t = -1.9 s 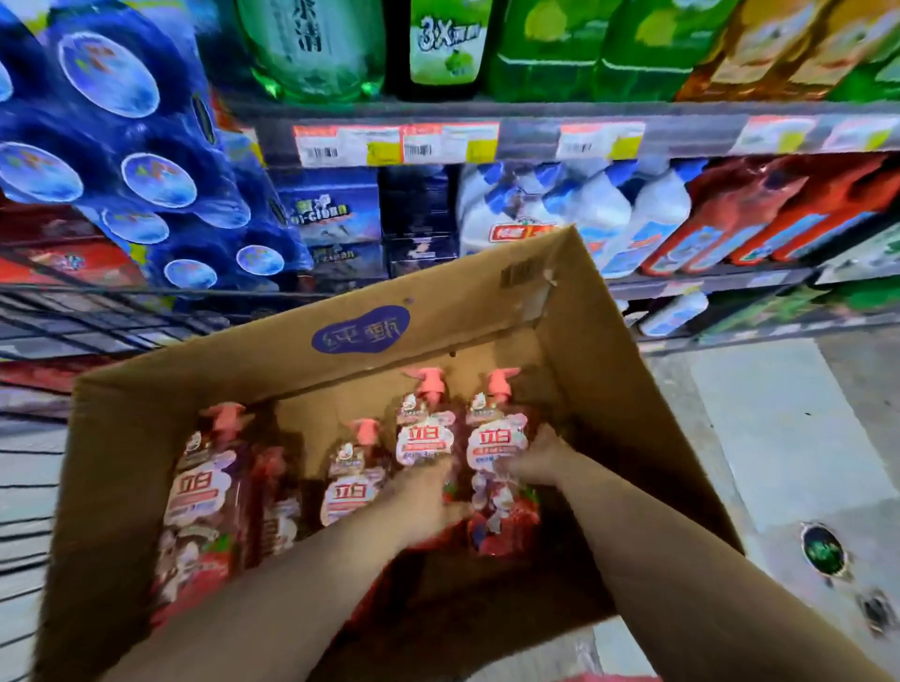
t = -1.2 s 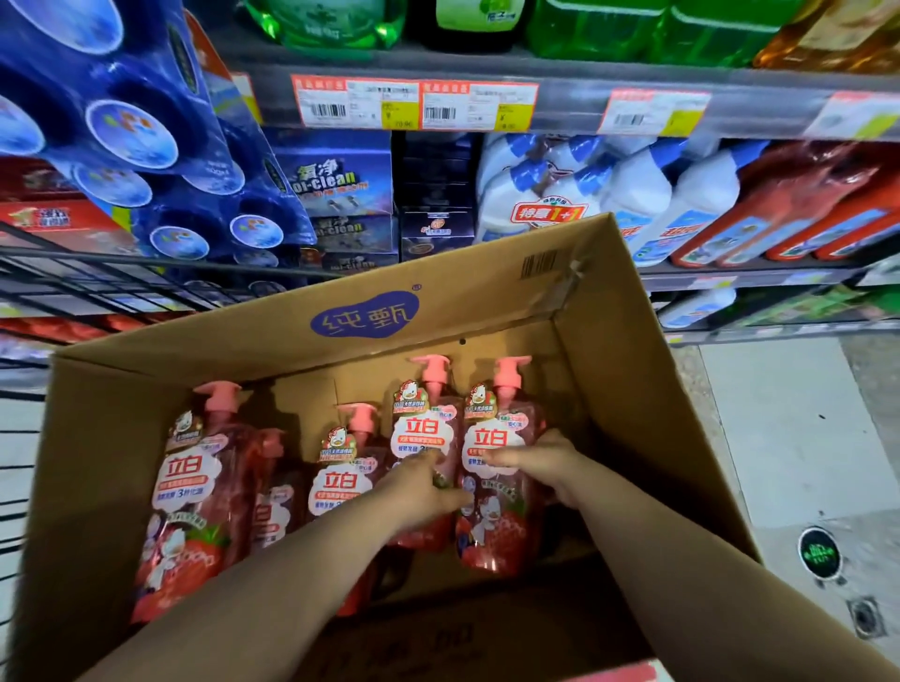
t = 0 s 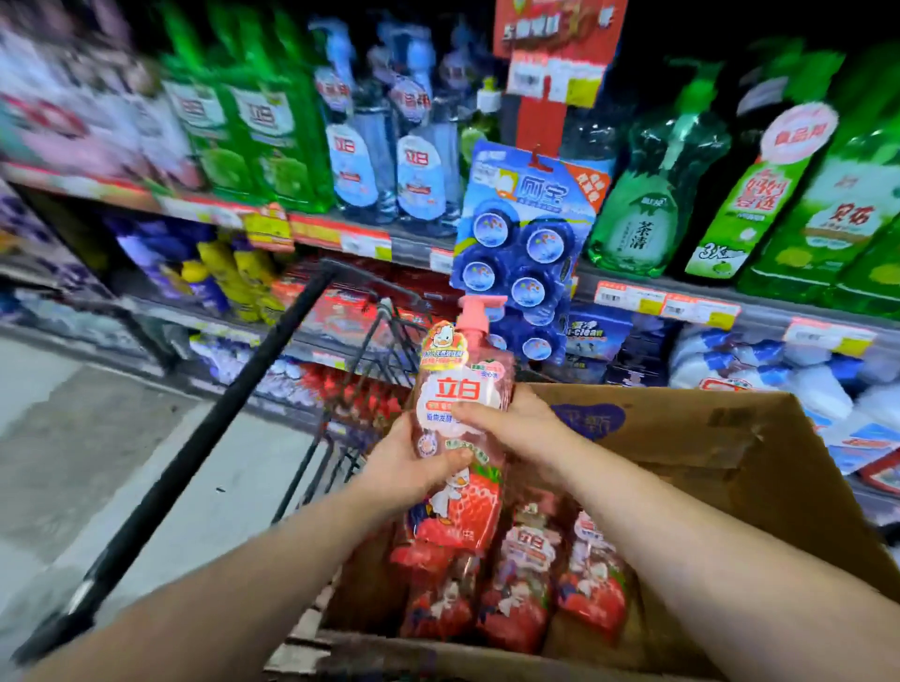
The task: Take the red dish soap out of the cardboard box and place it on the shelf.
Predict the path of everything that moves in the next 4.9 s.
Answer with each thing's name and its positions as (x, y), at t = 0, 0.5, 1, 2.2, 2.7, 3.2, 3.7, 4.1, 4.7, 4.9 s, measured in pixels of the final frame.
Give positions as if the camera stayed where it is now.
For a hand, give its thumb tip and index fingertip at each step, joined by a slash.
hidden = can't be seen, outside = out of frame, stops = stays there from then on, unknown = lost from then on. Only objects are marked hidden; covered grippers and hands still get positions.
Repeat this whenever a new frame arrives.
red dish soap pump bottle: (461, 436) outside outside outside outside outside outside outside outside outside
left hand: (482, 454)/(444, 419) outside outside outside outside outside outside outside outside outside
right hand: (448, 417)/(454, 398) outside outside outside outside outside outside outside outside outside

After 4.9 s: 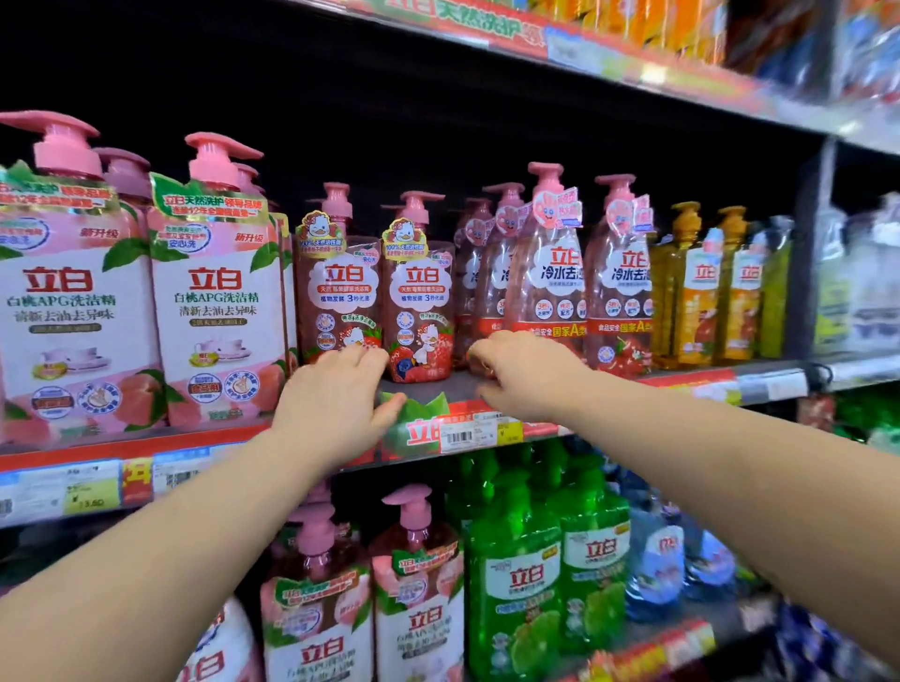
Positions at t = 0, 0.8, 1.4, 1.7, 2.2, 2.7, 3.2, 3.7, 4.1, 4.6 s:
left hand: (407, 388)/(383, 353) outside unknown

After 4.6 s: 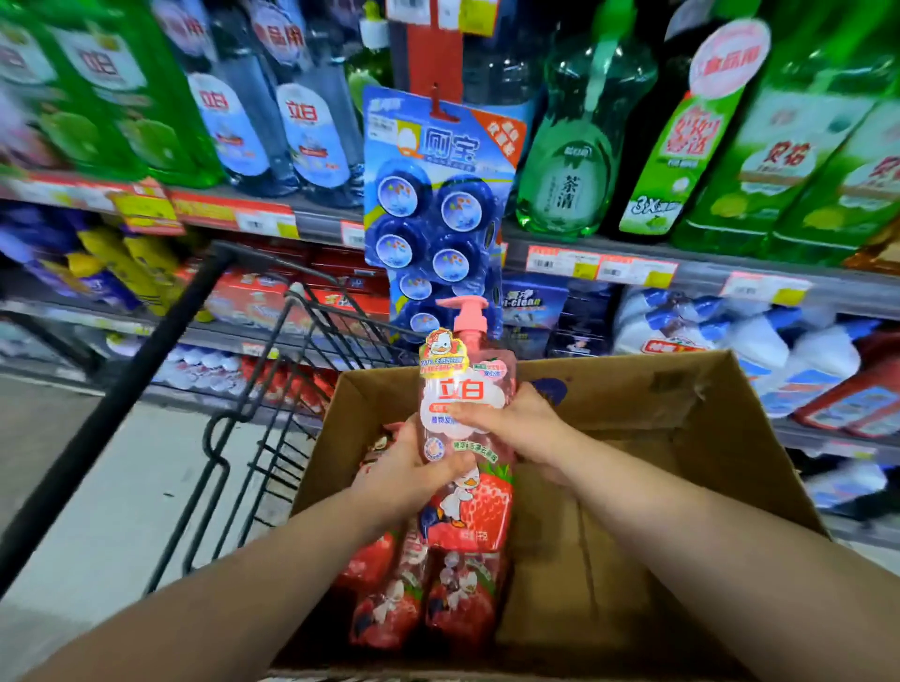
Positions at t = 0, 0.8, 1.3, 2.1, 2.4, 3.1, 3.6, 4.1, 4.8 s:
red dish soap pump bottle: (468, 439) outside outside outside outside outside outside outside outside
left hand: (489, 455)/(445, 416) outside outside outside outside outside outside outside outside
right hand: (439, 414)/(465, 393) outside outside outside outside outside outside outside outside

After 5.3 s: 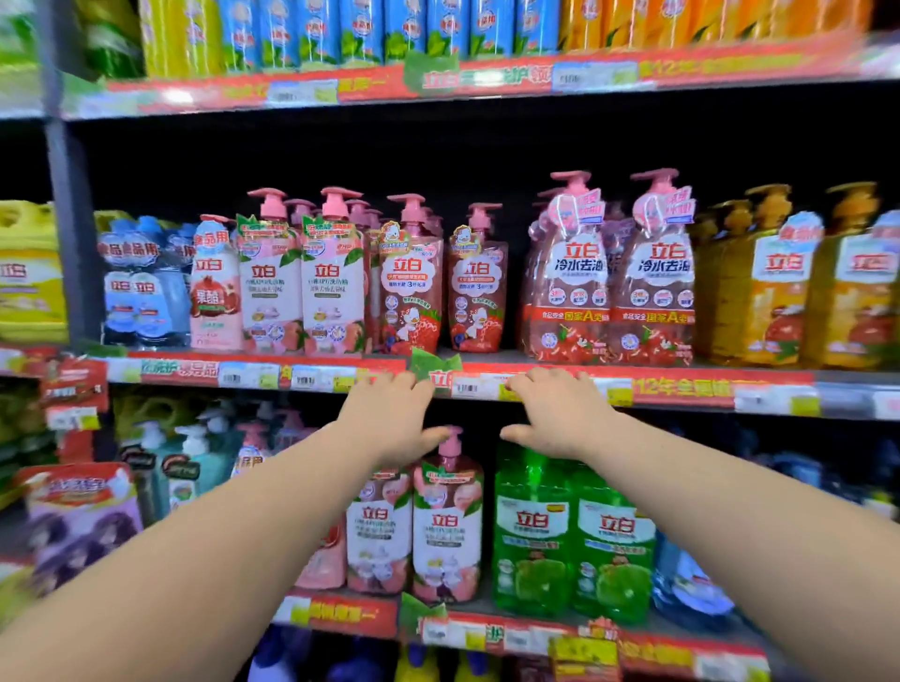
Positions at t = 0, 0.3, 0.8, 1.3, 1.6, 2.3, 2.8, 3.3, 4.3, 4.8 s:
left hand: (452, 425)/(430, 377) (470, 550)/(447, 478) outside unknown
right hand: (498, 430)/(511, 381) (537, 556)/(552, 485) outside unknown

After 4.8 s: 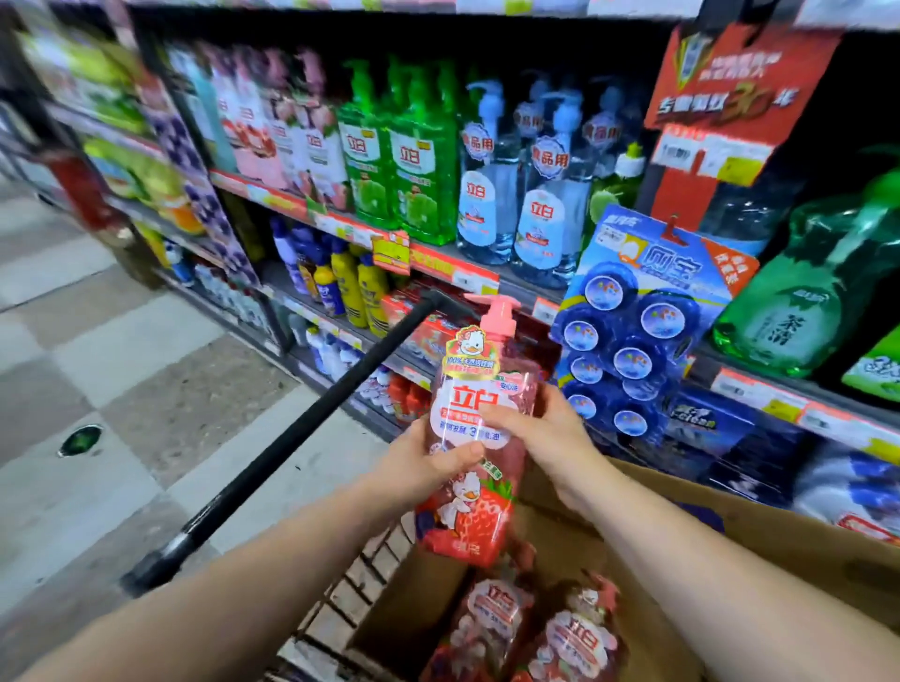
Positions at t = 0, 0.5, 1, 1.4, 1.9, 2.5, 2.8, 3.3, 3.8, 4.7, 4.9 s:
red dish soap pump bottle: (478, 443) (228, 372) outside outside outside outside outside outside outside outside outside
left hand: (489, 447)/(474, 429) (233, 385)/(229, 357) outside outside outside outside outside outside outside outside outside
right hand: (475, 413)/(501, 388) (175, 346)/(261, 300) outside outside outside outside outside outside outside outside outside

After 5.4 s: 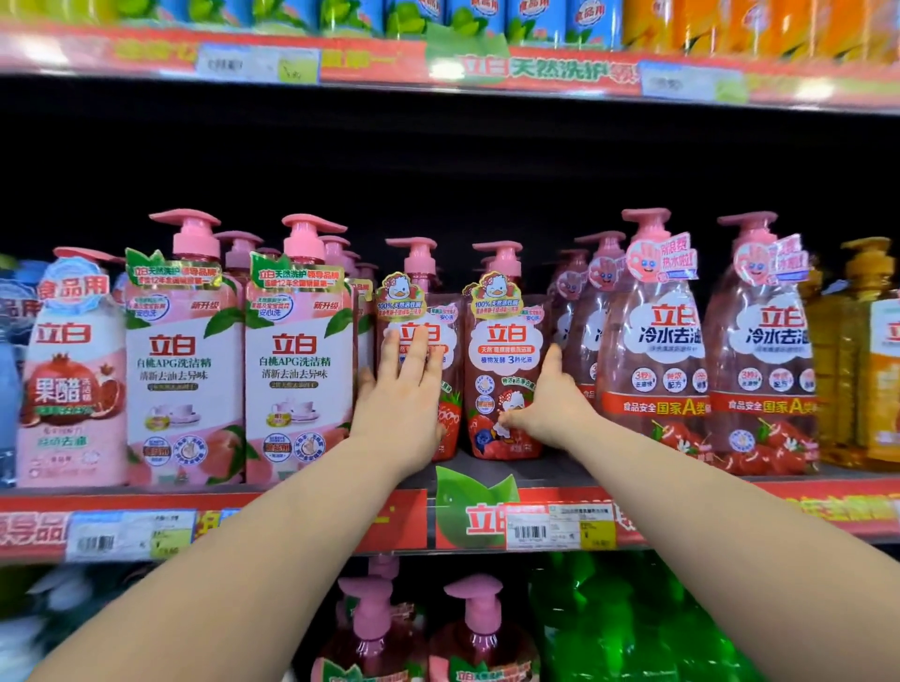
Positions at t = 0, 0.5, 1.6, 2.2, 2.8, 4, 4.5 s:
left hand: (440, 414)/(434, 337) (459, 482)/(424, 436) unknown
right hand: (496, 417)/(557, 340) (538, 502)/(551, 424) unknown

